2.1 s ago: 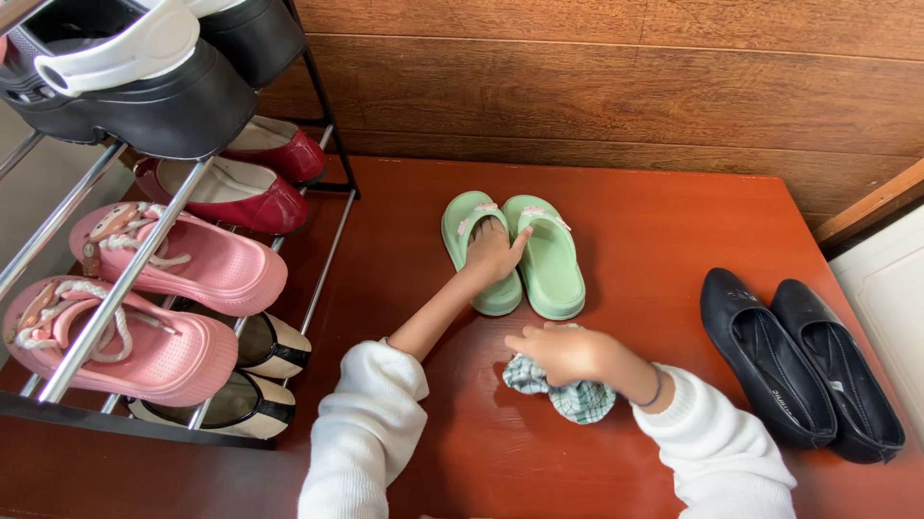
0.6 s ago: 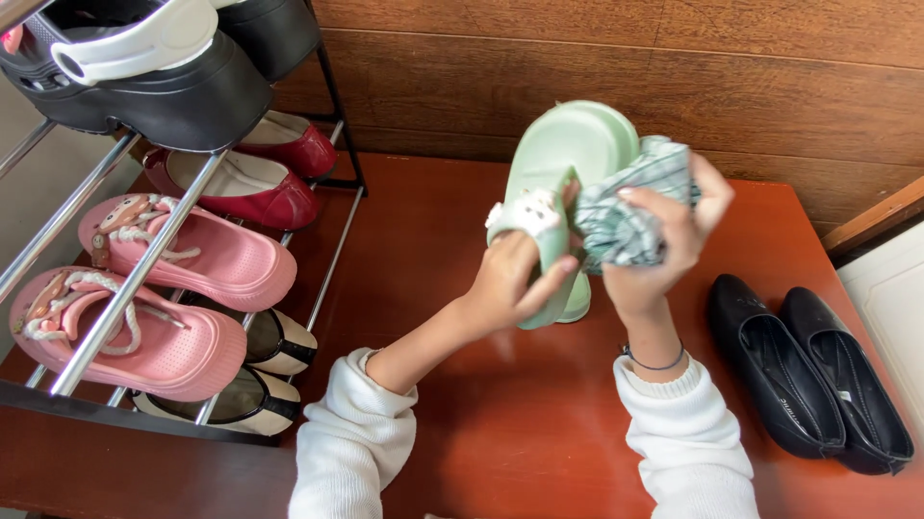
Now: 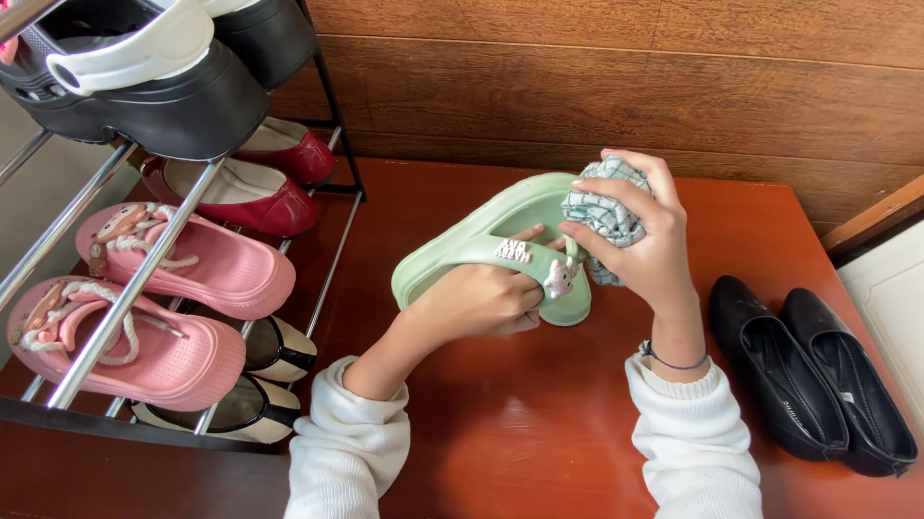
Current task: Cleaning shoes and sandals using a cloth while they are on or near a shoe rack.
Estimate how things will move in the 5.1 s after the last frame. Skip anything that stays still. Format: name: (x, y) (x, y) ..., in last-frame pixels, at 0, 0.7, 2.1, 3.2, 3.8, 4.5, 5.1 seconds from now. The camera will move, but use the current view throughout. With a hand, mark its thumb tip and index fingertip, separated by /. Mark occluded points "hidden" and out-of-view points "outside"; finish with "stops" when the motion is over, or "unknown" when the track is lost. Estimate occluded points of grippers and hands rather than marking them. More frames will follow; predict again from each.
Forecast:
mint green flip-flop: (491, 242) (512, 230) (566, 265) (548, 252) (541, 250) (473, 197) (501, 224)
green and white checked cloth: (609, 211) (631, 205) (664, 233) (615, 252) (646, 226) (494, 331) (534, 293)
left hand: (528, 303)/(528, 287) (558, 297)/(551, 272) (563, 275)/(586, 208) (529, 253)/(556, 194) (504, 245)/(539, 181) (428, 181)/(450, 140) (493, 218)/(489, 162)
right hand: (557, 230)/(576, 188) (590, 216)/(618, 192) (626, 223)/(694, 205) (569, 249)/(625, 230) (622, 233)/(678, 200) (471, 331)/(472, 335) (501, 303)/(530, 271)

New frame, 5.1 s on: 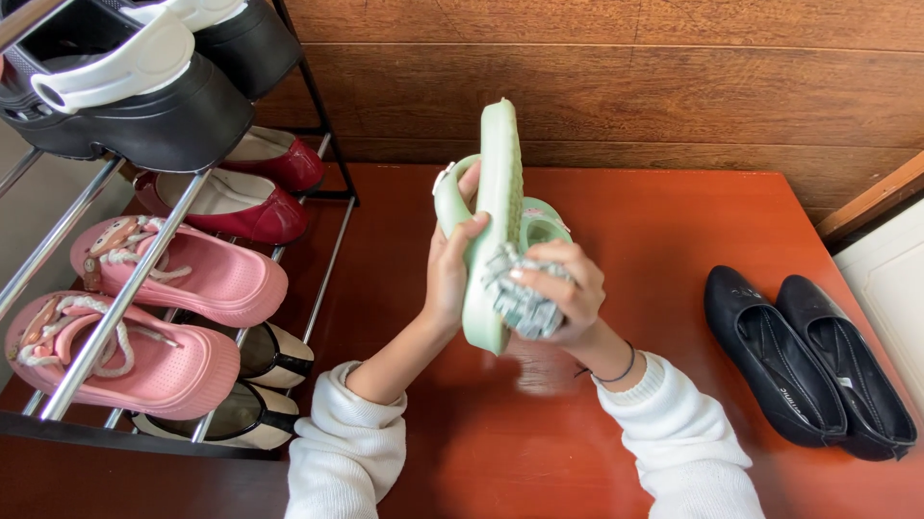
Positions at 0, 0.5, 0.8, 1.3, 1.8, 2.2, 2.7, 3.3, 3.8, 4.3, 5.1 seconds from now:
mint green flip-flop: (491, 225) (535, 224) (534, 233) (453, 185) (536, 220) (495, 247) (501, 252) (483, 185) (451, 200) (504, 252) (467, 195)
green and white checked cloth: (525, 293) (658, 205) (625, 221) (486, 316) (617, 231) (612, 205) (617, 222) (596, 213) (539, 236) (576, 248) (565, 246)
left hand: (482, 219)/(477, 163) (551, 291)/(572, 245) (556, 309)/(564, 233) (395, 273)/(460, 174) (563, 290)/(565, 251) (528, 288)/(566, 266) (521, 303)/(528, 294) (510, 237)/(516, 212) (505, 233)/(481, 250) (516, 310)/(507, 295) (507, 276)/(477, 280)
right hand: (493, 304)/(520, 271) (628, 199)/(682, 169) (592, 235)/(644, 189) (467, 321)/(470, 301) (576, 236)/(634, 203) (580, 220)/(616, 163) (586, 256)/(588, 167) (563, 230)/(609, 163) (519, 248)/(530, 196) (540, 270)/(564, 212) (538, 260)/(556, 211)

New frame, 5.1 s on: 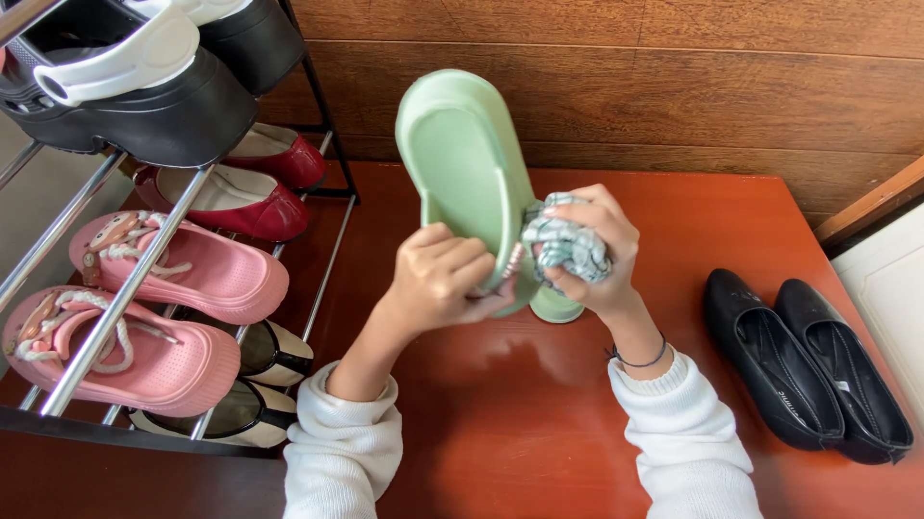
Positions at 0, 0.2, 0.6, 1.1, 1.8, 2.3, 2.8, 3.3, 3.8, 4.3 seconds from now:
mint green flip-flop: (469, 190) (433, 173) (518, 237) (547, 254) (544, 242) (517, 257) (500, 238) (505, 251) (528, 257) (522, 236)
green and white checked cloth: (566, 242) (551, 261) (594, 243) (625, 196) (660, 179) (646, 184) (560, 266) (559, 236) (608, 204) (560, 254)
left hand: (508, 272)/(478, 276) (477, 249)/(468, 240) (525, 323)/(513, 314) (543, 344)/(525, 337) (503, 273)/(495, 224) (498, 217)/(536, 230) (493, 205)/(527, 219) (496, 203)/(544, 218) (520, 232)/(537, 194) (532, 247)/(499, 172)
right hand: (539, 256)/(557, 208) (523, 284)/(533, 234) (558, 265)/(583, 210) (574, 212)/(634, 153) (588, 205)/(664, 132) (583, 195)/(681, 131) (554, 304)/(542, 276) (539, 271)/(541, 252) (596, 227)/(633, 177) (519, 274)/(544, 238)

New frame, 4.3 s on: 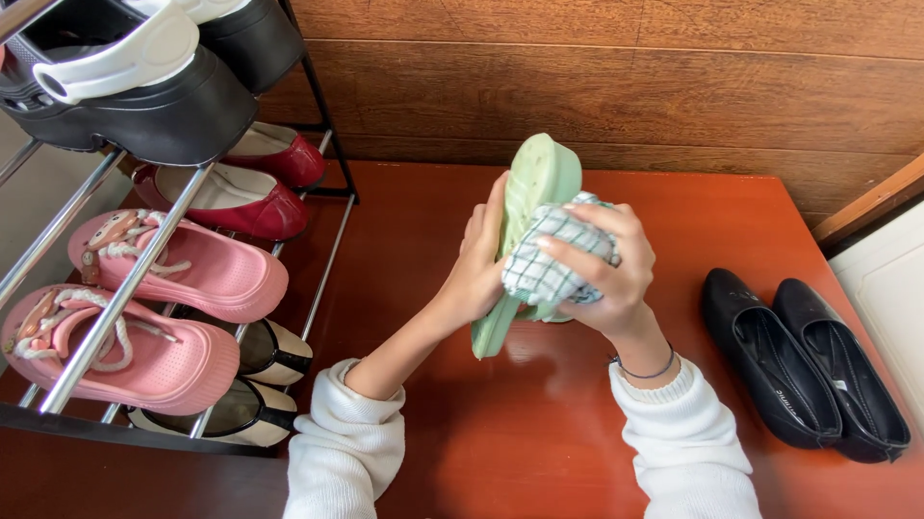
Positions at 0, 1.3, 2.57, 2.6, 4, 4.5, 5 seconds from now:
mint green flip-flop: (523, 238) (410, 229) (469, 186) (477, 196) (530, 278) (526, 244) (538, 288)
green and white checked cloth: (560, 255) (536, 263) (608, 217) (623, 218) (669, 204) (544, 283) (605, 214)
left hand: (532, 249)/(500, 173) (356, 226)/(448, 185) (290, 166)/(370, 139) (277, 165)/(378, 136) (508, 307)/(535, 190) (536, 310)/(536, 191) (538, 358)/(553, 225)
right hand: (519, 275)/(545, 240) (530, 240)/(513, 212) (568, 239)/(583, 189) (583, 236)/(596, 186) (619, 269)/(681, 166) (510, 330)/(515, 288) (596, 221)/(613, 186)

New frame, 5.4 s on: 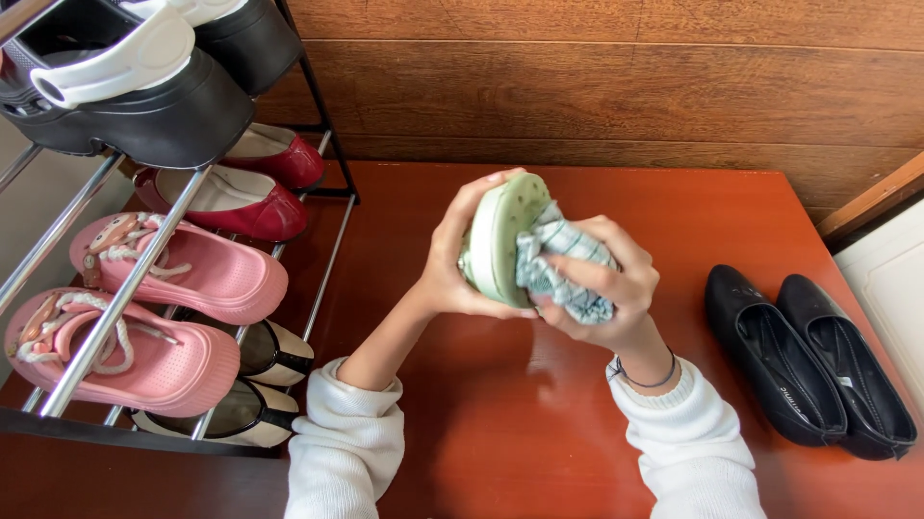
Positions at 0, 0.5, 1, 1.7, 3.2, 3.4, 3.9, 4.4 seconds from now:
mint green flip-flop: (505, 239) (497, 227) (522, 280) (483, 246) (441, 196) (444, 218) (466, 224) (422, 179)
green and white checked cloth: (564, 267) (535, 312) (609, 217) (544, 303) (538, 315) (562, 257) (580, 230) (560, 342)
left hand: (532, 318)/(500, 178) (500, 301)/(462, 156) (527, 355)/(527, 216) (487, 300)/(433, 185) (432, 262)/(394, 165) (420, 279)/(406, 163) (459, 295)/(417, 153) (425, 206)/(347, 147)
right hand: (534, 293)/(553, 258) (505, 349)/(509, 323) (585, 221)/(610, 197) (515, 325)/(525, 312) (507, 341)/(509, 324) (537, 279)/(549, 242) (563, 246)/(580, 209) (580, 387)/(547, 348)

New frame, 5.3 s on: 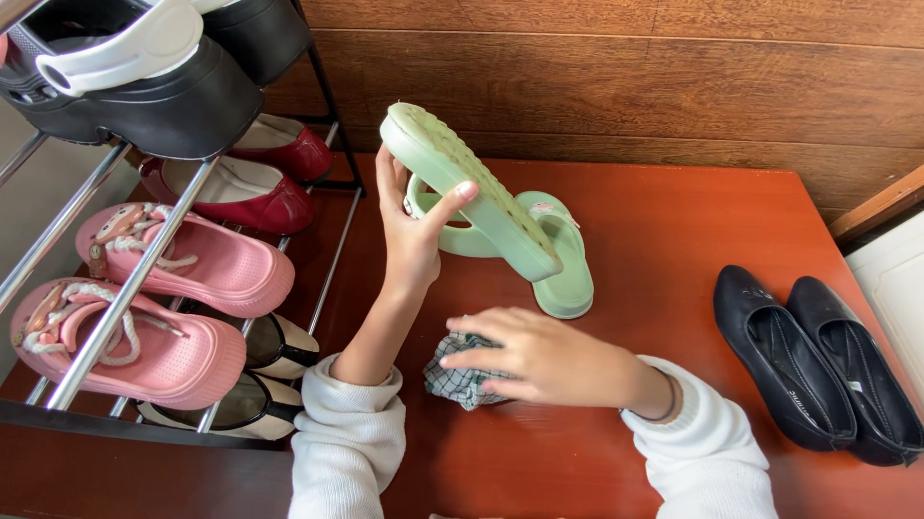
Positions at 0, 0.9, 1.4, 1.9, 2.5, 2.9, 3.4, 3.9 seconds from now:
mint green flip-flop: (469, 195) (501, 176) (389, 249) (312, 267) (294, 274) (298, 275) (300, 278) (306, 280)
green and white checked cloth: (466, 372) (396, 375) stops
left hand: (473, 191)/(412, 126) (444, 153)/(413, 138) (498, 193)/(459, 129) (502, 203)/(471, 135) (499, 208)/(471, 138) (503, 210)/(475, 141) (506, 210)/(481, 142) (534, 212)/(517, 165)
right hand: (485, 397)/(445, 366) (540, 228)/(550, 167) (451, 248)/(444, 228) (351, 261)/(342, 258) (307, 266)/(306, 253) (299, 288)/(310, 246) (306, 278)/(320, 234) (433, 246)/(443, 210)

